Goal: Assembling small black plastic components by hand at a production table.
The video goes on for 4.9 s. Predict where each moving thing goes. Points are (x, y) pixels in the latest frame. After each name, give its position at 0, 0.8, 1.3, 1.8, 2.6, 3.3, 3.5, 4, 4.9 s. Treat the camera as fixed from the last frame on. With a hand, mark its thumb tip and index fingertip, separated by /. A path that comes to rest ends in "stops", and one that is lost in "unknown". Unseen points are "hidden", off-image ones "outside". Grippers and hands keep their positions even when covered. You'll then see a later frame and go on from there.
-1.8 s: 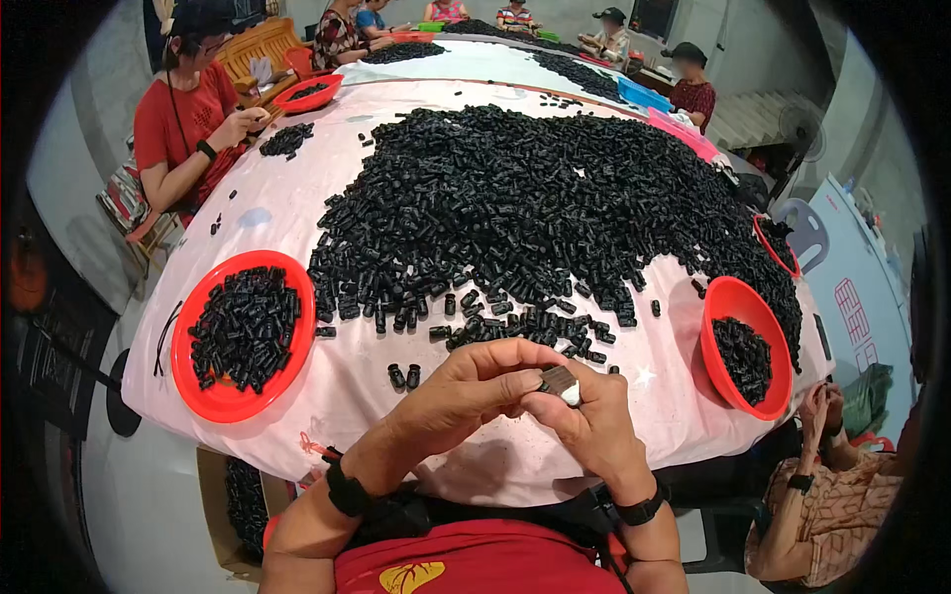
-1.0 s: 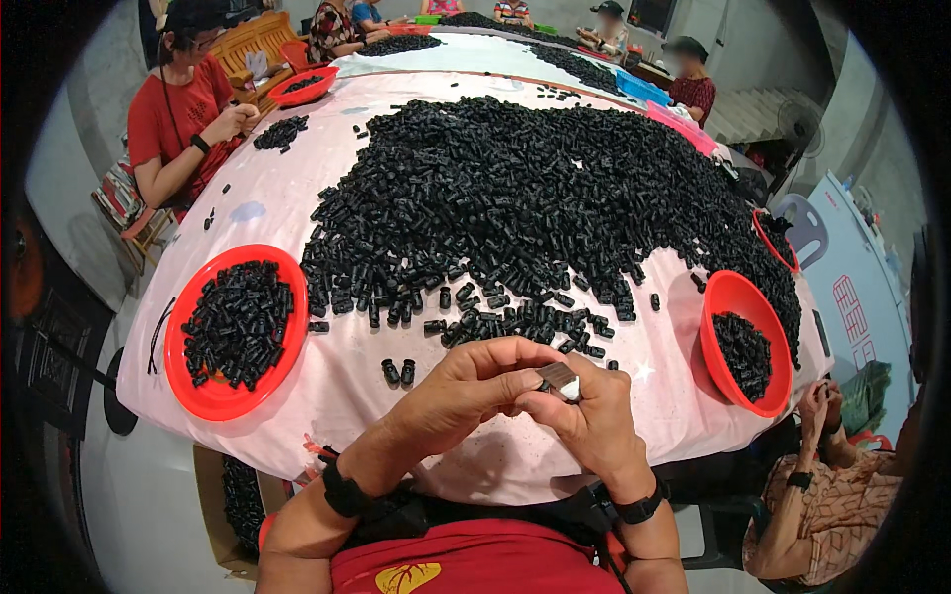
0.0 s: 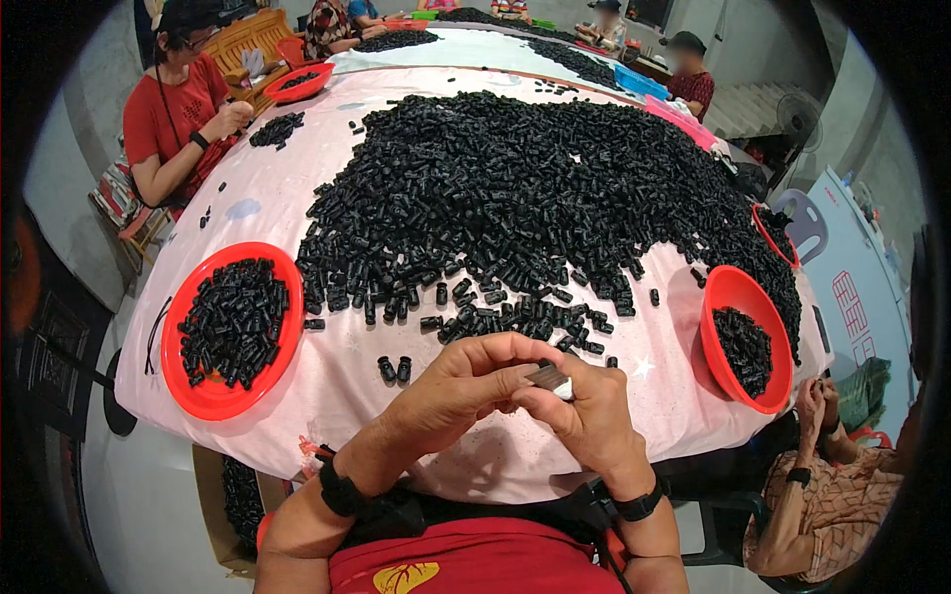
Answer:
small metal blade with white taped grip: (551, 382) (559, 373) (593, 374) (605, 368) (622, 372) (563, 378) (564, 375) (558, 382) (555, 380)
right hand: (513, 402)/(535, 370) (516, 397)/(539, 371) (534, 383)/(551, 357) (552, 365)/(554, 359) (569, 368)/(571, 374) (519, 402)/(542, 374) stops

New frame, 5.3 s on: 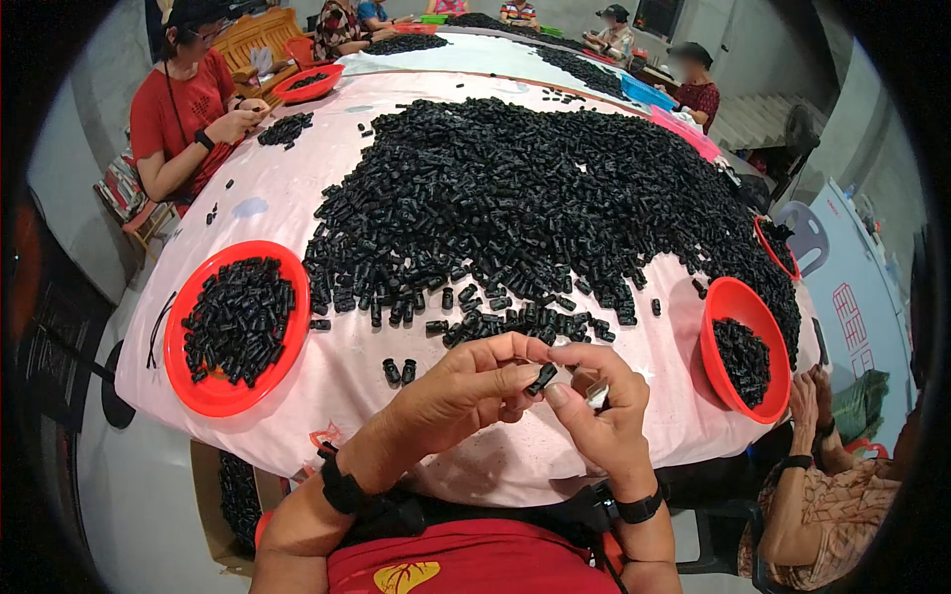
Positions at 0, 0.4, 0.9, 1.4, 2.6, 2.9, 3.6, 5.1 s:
small metal blade with white taped grip: (597, 396) (608, 389) (578, 381) (568, 380) (564, 380) (556, 384) (566, 380) (610, 353)
small black plastic component: (541, 379) (550, 365) (545, 377) (546, 377) (545, 379) (550, 368) (553, 363) hidden
left hand: (530, 366)/(551, 355) (538, 371)/(557, 352) (540, 375)/(559, 365) (538, 372)/(559, 360) (534, 373)/(555, 360) (535, 372)/(555, 362) (545, 366)/(565, 360) (364, 305)/(367, 302)
right hand: (545, 391)/(558, 359) (553, 379)/(564, 362) (531, 402)/(557, 388) (526, 399)/(555, 386) (522, 399)/(543, 367) (522, 401)/(539, 370) (533, 390)/(545, 366) (581, 350)/(583, 376)

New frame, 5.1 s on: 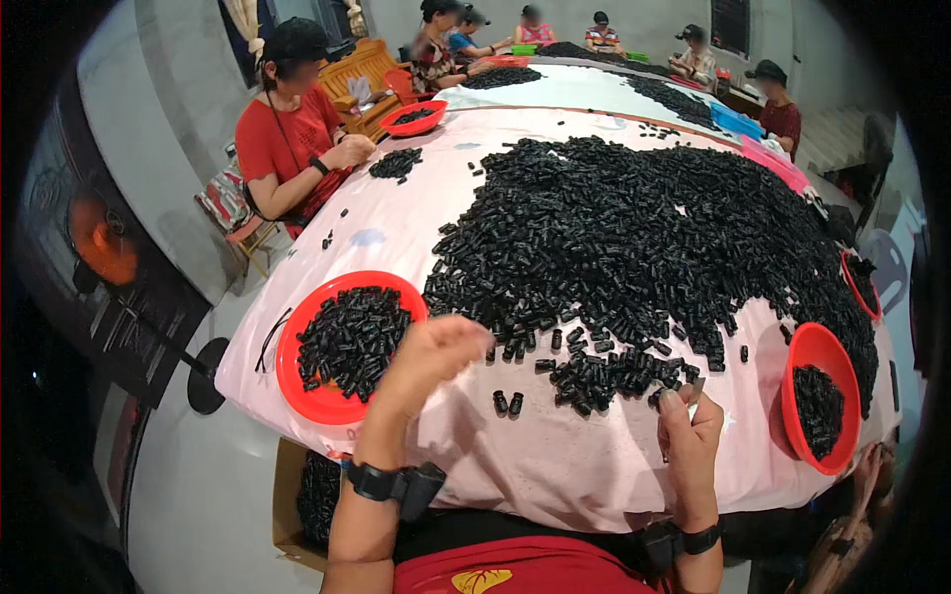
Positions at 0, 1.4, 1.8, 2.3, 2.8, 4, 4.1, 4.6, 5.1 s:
small metal blade with white taped grip: (694, 398) (657, 426) (666, 417) (674, 419) (647, 420) stops
small black plastic component: (516, 404) (616, 413) (624, 408) (620, 416) (621, 420) (623, 420) (623, 420) (622, 417) (627, 411)
left hand: (479, 342)/(481, 338) (608, 404)/(618, 398) (609, 409)/(617, 400) (613, 409)/(623, 399) (613, 410)/(636, 398) stops
right hand: (668, 394)/(668, 418) (615, 430)/(624, 420) (627, 417)/(634, 400) (640, 408)/(635, 397) (612, 434)/(628, 421) stops

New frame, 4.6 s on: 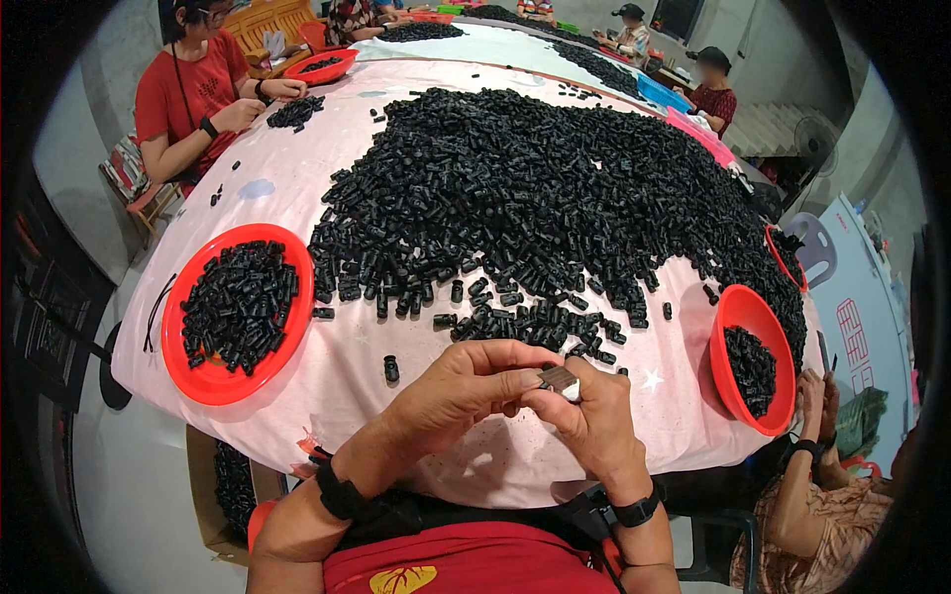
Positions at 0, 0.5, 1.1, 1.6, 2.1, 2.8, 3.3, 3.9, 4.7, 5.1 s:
small metal blade with white taped grip: (563, 383) (566, 386) (605, 384) (575, 384) (566, 383) (563, 384) (565, 385) (599, 388) stops
small black plastic component: (544, 379) (549, 371) (548, 360) (545, 376) (545, 383) (544, 387) (543, 388) (541, 380) (546, 380) (550, 379)
right hand: (525, 400)/(547, 381) (527, 400)/(548, 383) (558, 374)/(568, 365) (530, 399)/(554, 384) (522, 406)/(541, 377) (521, 407)/(543, 381) (524, 406)/(541, 386) (543, 392)/(557, 373) (557, 381)/(553, 368) (558, 380)/(556, 369)

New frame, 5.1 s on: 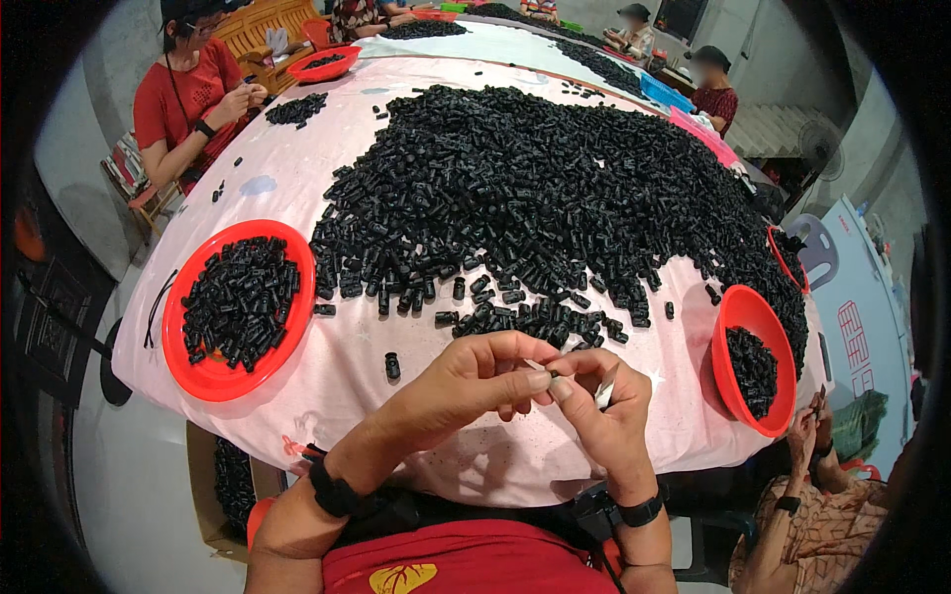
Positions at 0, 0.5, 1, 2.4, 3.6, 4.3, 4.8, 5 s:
small metal blade with white taped grip: (606, 388) (612, 385) (614, 383) (611, 374) (585, 391) (596, 408) (599, 406) (580, 389)
small black plastic component: (392, 365) (392, 365) (392, 365) (396, 371) (532, 377) (542, 365) (542, 369) (547, 377)
left hand: (543, 378)/(560, 359) (536, 379)/(552, 353) (544, 383)/(549, 360) (403, 355)/(391, 338) (530, 370)/(542, 361) (528, 358)/(548, 344) (531, 367)/(553, 343) (535, 371)/(558, 347)
right hand: (560, 378)/(558, 367) (569, 372)/(562, 359) (569, 375)/(564, 366) (569, 369)/(567, 374) (530, 398)/(538, 383) (542, 390)/(554, 358) (539, 394)/(559, 370) (528, 403)/(552, 381)

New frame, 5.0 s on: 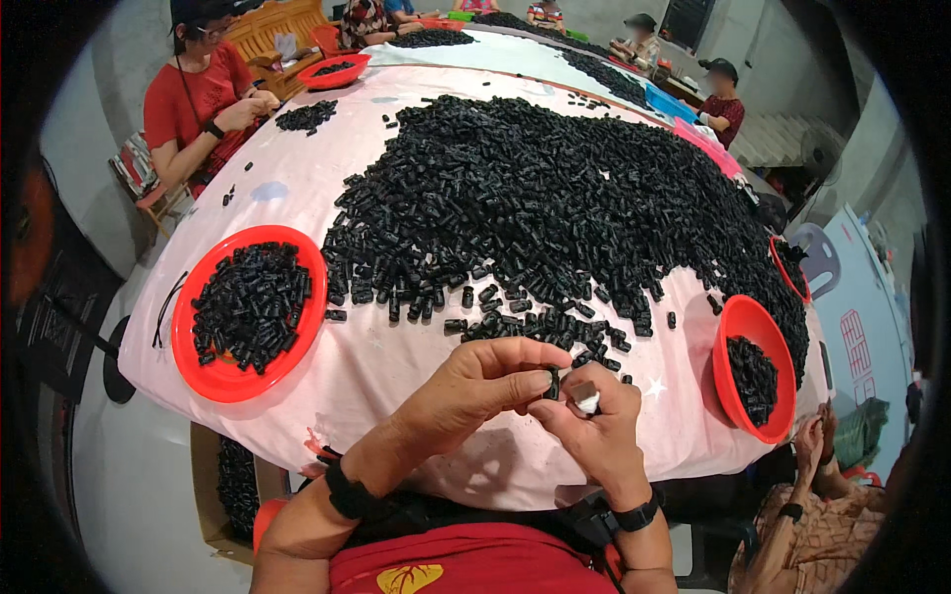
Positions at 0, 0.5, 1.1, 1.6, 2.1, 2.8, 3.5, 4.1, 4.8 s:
small metal blade with white taped grip: (584, 395) (575, 389) (573, 387) (572, 388) (592, 395) (604, 399) (572, 385) (568, 387) (564, 392)
right hand: (534, 408)/(557, 387) (529, 406)/(547, 369) (528, 406)/(550, 373) (526, 408)/(547, 368) (535, 409)/(557, 383) (554, 388)/(568, 371) (528, 407)/(553, 381) (525, 407)/(550, 383) (523, 408)/(544, 389)

